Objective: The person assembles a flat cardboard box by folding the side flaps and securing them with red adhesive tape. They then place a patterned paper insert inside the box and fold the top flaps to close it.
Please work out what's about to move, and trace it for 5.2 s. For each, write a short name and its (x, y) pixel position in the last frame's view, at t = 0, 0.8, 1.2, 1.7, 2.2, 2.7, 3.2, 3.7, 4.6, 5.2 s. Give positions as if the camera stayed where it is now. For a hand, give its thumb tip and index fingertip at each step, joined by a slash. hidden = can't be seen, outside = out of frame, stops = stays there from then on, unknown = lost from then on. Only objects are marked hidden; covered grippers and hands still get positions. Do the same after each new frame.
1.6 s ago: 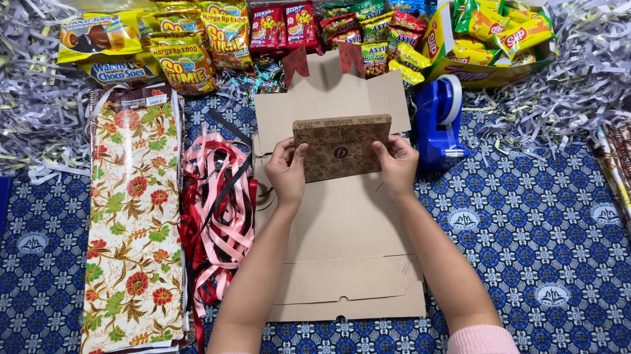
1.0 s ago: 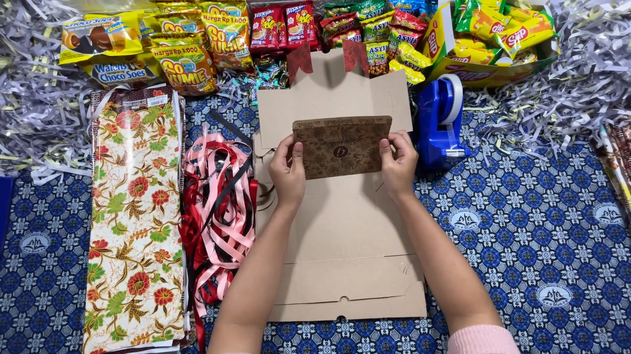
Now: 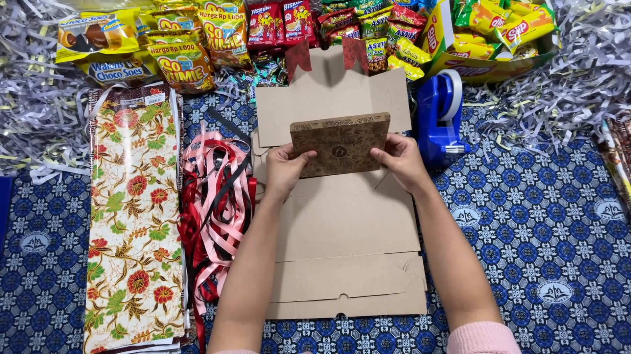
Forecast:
left hand: (318, 149)/(313, 145) (301, 143)/(311, 147) (294, 145)/(302, 144) (289, 139)/(297, 134) (306, 143)/(303, 144) (294, 145)/(300, 160) (295, 145)/(296, 130) (294, 148)/(299, 128) (307, 143)/(304, 149) (311, 160)/(314, 154)
right hand: (363, 148)/(367, 142) (388, 131)/(378, 137) (366, 140)/(367, 131) (363, 141)/(371, 140) (367, 142)/(372, 148) (383, 139)/(381, 149) (379, 136)/(380, 144) (369, 137)/(374, 116) (367, 148)/(368, 136) (370, 152)/(369, 144)

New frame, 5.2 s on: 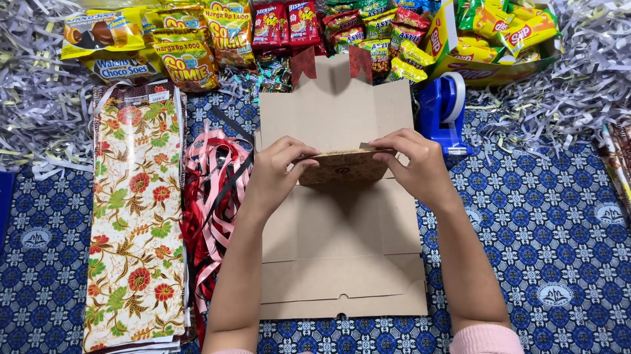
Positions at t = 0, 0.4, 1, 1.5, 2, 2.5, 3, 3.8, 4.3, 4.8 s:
left hand: (315, 160)/(318, 154) (312, 162)/(317, 156) (322, 161)/(326, 157) (337, 165)/(336, 156) (339, 165)/(339, 165) (324, 163)/(327, 158) (311, 158)/(314, 153) (327, 170)/(327, 162) (322, 175)/(326, 182) (319, 176)/(322, 174)
right hand: (374, 153)/(372, 145) (377, 155)/(373, 146) (382, 143)/(381, 151) (373, 156)/(369, 163) (357, 158)/(357, 165) (367, 157)/(364, 154) (382, 157)/(379, 151) (359, 164)/(367, 167) (351, 177)/(352, 178) (358, 179)/(354, 161)

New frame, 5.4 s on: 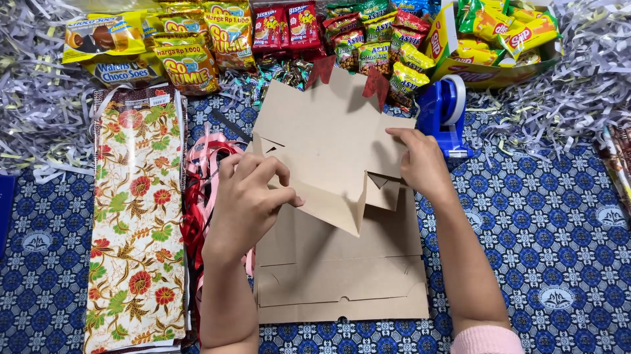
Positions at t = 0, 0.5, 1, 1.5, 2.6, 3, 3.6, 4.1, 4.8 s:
small die-cut cardboard box with red-brown printed exterior: (325, 149) (311, 148) (300, 139) (295, 148) stops
left hand: (288, 188)/(290, 204) (249, 161)/(263, 177) (184, 144)/(181, 117) (345, 180)/(349, 156) (339, 179)/(335, 185) (334, 181)/(334, 160) (329, 167)/(332, 158) (332, 172)/(333, 166) (329, 167)/(329, 168)
right hand: (407, 154)/(387, 131) (402, 142)/(393, 140) (367, 163)/(361, 170) (354, 185)/(350, 183) (376, 205)/(364, 172) (360, 167)/(366, 165) (375, 177)/(365, 160) (343, 168)/(341, 168) (350, 171)/(341, 173)

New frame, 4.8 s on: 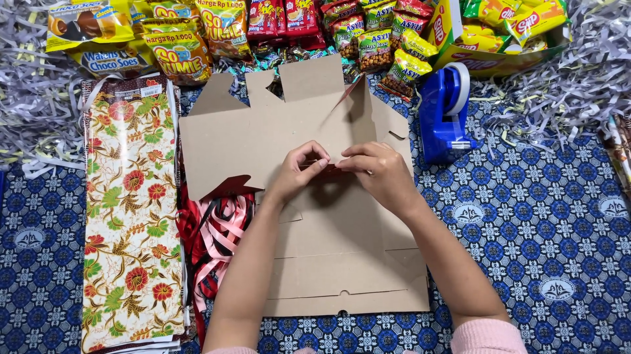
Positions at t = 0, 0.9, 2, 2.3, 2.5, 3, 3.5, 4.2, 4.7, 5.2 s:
small die-cut cardboard box with red-brown printed exterior: (290, 136) (293, 135) (305, 114) (319, 114) (333, 114) (328, 123) (320, 119) (319, 115) (314, 110) (313, 111)
left hand: (327, 160)/(327, 161) (340, 182)/(336, 156) (299, 170)/(303, 189) (309, 169)/(305, 182) (305, 154)/(300, 168) (269, 139)/(286, 126) (347, 200)/(332, 191) (326, 214)/(329, 219) (307, 192)/(318, 171) (297, 179)/(302, 158)
right hand: (349, 164)/(339, 167) (348, 168)/(353, 165) (395, 122)/(406, 92) (400, 138)/(412, 92) (400, 169)/(399, 138) (382, 194)/(367, 169) (358, 176)/(356, 167) (358, 164)/(359, 160) (342, 165)/(345, 169) (331, 172)/(318, 158)

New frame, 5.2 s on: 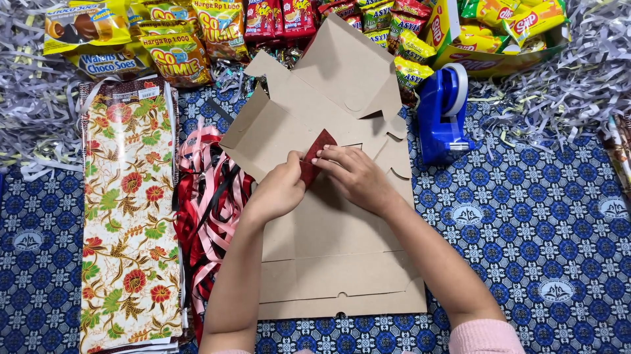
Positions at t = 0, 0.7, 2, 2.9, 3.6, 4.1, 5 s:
small die-cut cardboard box with red-brown printed exterior: (310, 113) (311, 112) (311, 109) (310, 109) (308, 108) (309, 109) (331, 114)
left hand: (294, 181)/(299, 160) (294, 189)/(287, 183) (307, 176)/(298, 166) (290, 189)/(289, 191) (296, 178)/(294, 181) (299, 177)/(299, 179) (317, 180)/(315, 182)
right hand: (328, 174)/(315, 160) (335, 171)/(320, 166) (365, 148)/(353, 141) (384, 154)/(360, 138) (378, 148)/(363, 134) (375, 149)/(358, 135) (345, 156)/(345, 160)

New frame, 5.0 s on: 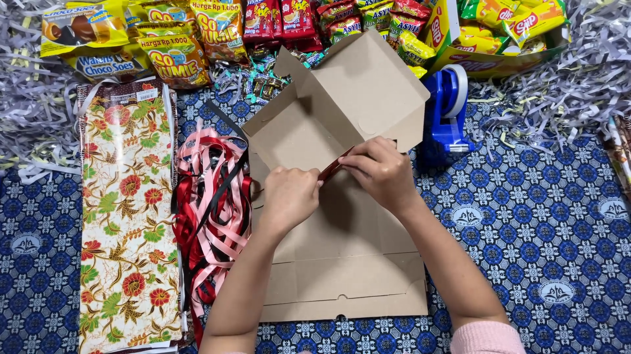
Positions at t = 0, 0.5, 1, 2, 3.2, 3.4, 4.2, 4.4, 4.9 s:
small die-cut cardboard box with red-brown printed exterior: (330, 116) (334, 116) (330, 141) (327, 133) (291, 126) (291, 126) (302, 121) (305, 106) (344, 137)
left hand: (316, 182)/(314, 184) (327, 181)/(328, 168) (256, 148)/(243, 121) (313, 188)/(310, 179) (318, 172)/(309, 169) (321, 174)/(311, 171) (326, 171)/(330, 172) (320, 162)/(324, 174) (283, 164)/(290, 172)
right hand: (344, 158)/(345, 162) (350, 163)/(348, 174) (394, 145)/(379, 145) (390, 133)/(375, 132) (346, 170)/(346, 173) (346, 171)/(346, 173) (341, 188)/(343, 181) (349, 172)/(345, 172) (405, 125)/(422, 100)

